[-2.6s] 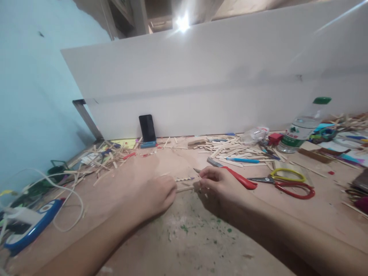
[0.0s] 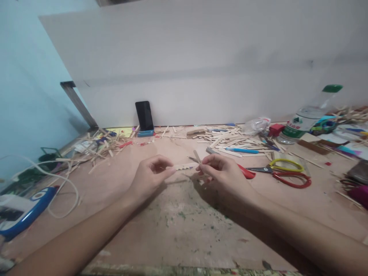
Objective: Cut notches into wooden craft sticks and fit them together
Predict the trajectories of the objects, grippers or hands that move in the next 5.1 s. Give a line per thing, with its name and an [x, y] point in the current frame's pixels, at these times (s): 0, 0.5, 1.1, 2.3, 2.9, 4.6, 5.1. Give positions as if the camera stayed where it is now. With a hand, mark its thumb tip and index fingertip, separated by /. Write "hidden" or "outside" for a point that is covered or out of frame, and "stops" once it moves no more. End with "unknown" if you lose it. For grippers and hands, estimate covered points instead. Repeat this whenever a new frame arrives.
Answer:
notched wooden craft stick: [181, 167] [182, 167] [186, 177] [188, 187] [181, 182] [178, 182] [164, 181]
notched wooden craft stick: [198, 159] [196, 161] [191, 170] [191, 183] [187, 179] [181, 181] [166, 182]
left hand: [175, 166]/[171, 166] [175, 167]/[172, 167] [184, 177]/[179, 179] [193, 193]/[187, 192] [184, 184]/[178, 183] [149, 133]/[145, 132] [161, 161]/[159, 159]
right hand: [194, 163]/[194, 164] [193, 167]/[194, 168] [189, 173]/[192, 174] [186, 182]/[188, 180] [186, 178]/[188, 177] [185, 181]/[185, 189] unknown

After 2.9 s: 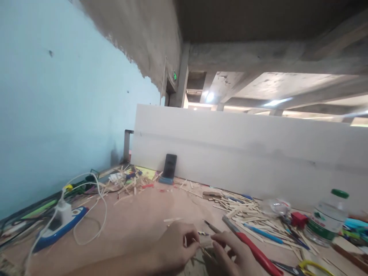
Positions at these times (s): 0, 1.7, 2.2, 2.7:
notched wooden craft stick: [202, 245] [199, 243] [186, 237] [174, 231]
notched wooden craft stick: [209, 243] [202, 243] [187, 237] [173, 232]
left hand: [205, 247]/[198, 245] [179, 180]/[175, 178] [186, 211]/[183, 209] [170, 242]/[167, 245]
right hand: [208, 240]/[209, 241] [208, 244]/[204, 257] unknown

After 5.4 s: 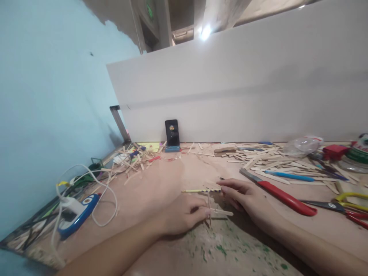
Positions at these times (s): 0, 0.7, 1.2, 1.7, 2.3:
notched wooden craft stick: [209, 211] [206, 192] [208, 195] [210, 200] [210, 195]
notched wooden craft stick: [220, 212] [220, 191] [221, 193] [223, 200] [219, 193]
left hand: [216, 215]/[209, 217] [215, 200]/[210, 202] [215, 198]/[208, 205] [216, 202]/[209, 207] [213, 192]/[207, 205]
right hand: [216, 184]/[217, 185] [219, 181]/[217, 181] [218, 181]/[216, 181] [219, 181]/[216, 181] [216, 176]/[213, 175]

